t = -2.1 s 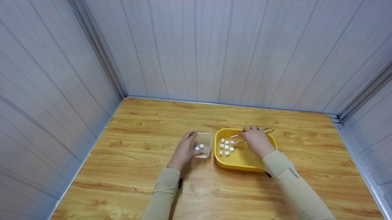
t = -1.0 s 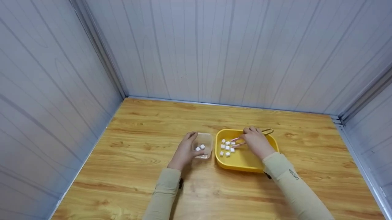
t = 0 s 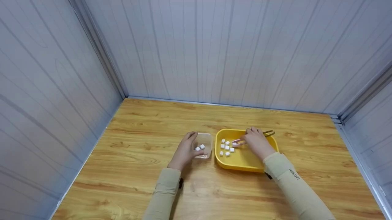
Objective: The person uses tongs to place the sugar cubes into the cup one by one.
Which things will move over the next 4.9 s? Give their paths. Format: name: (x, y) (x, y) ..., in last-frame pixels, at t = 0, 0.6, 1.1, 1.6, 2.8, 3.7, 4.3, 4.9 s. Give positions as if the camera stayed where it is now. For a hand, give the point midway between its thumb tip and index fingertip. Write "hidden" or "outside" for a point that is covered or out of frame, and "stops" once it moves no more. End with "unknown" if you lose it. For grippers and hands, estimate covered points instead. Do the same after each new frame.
pink-tipped metal tongs: (243, 140) (244, 140) (244, 139) (237, 136) (217, 140) (217, 141) (223, 138) (231, 135)
white sugar cube: (235, 144) (236, 144) (236, 141) (228, 139) (208, 143) hidden hidden hidden
right hand: (242, 140) (245, 139) (247, 138) (239, 135) (217, 140) (219, 142) (223, 137) (232, 134)

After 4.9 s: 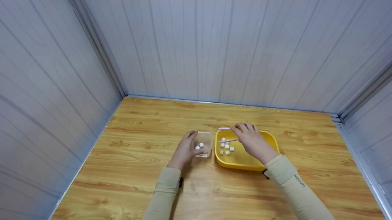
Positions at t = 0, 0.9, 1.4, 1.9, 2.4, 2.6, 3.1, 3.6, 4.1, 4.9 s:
pink-tipped metal tongs: (232, 134) (238, 138) (240, 139) (241, 141) (241, 143) (241, 144) stops
right hand: (232, 133) (240, 138) (241, 140) (242, 141) (242, 143) stops

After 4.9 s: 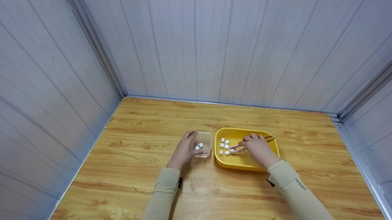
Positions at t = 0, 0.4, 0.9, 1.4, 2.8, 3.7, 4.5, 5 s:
pink-tipped metal tongs: (241, 147) (242, 147) (243, 146) (243, 144) (227, 136) (218, 139) stops
white sugar cube: (232, 150) (232, 150) (233, 149) (234, 147) (217, 140) (208, 143) stops
right hand: (243, 146) (242, 146) (244, 146) (245, 143) (228, 135) (219, 139) stops

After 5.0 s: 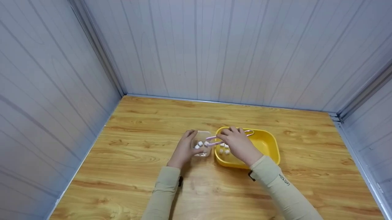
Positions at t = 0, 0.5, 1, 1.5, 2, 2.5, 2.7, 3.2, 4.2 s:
pink-tipped metal tongs: (217, 139) (220, 137) (224, 135) (229, 134) (235, 135) (238, 136) (238, 138) (237, 142) (236, 148)
right hand: (218, 139) (221, 136) (225, 134) (230, 134) (236, 134) (239, 136) (239, 137) (238, 142) (237, 147)

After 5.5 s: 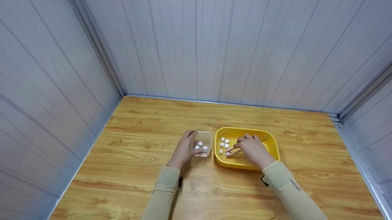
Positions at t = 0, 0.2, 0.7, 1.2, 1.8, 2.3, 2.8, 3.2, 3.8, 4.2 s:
pink-tipped metal tongs: (236, 149) (236, 149) (237, 149) (237, 147) (236, 144) (228, 136) (219, 138) stops
white sugar cube: (228, 153) (228, 153) (228, 153) (229, 152) (227, 148) (218, 140) (210, 141) (209, 143) (208, 143) (205, 150)
right hand: (236, 148) (237, 148) (237, 148) (239, 147) (238, 143) (230, 136) (221, 137) stops

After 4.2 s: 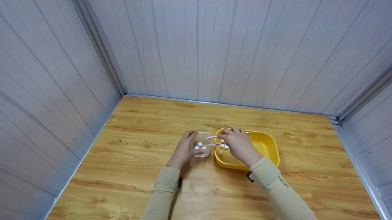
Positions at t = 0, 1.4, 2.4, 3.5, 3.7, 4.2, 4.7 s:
pink-tipped metal tongs: (219, 140) (232, 138) (235, 143) (231, 148) stops
right hand: (219, 139) (232, 137) (235, 143) (229, 149) stops

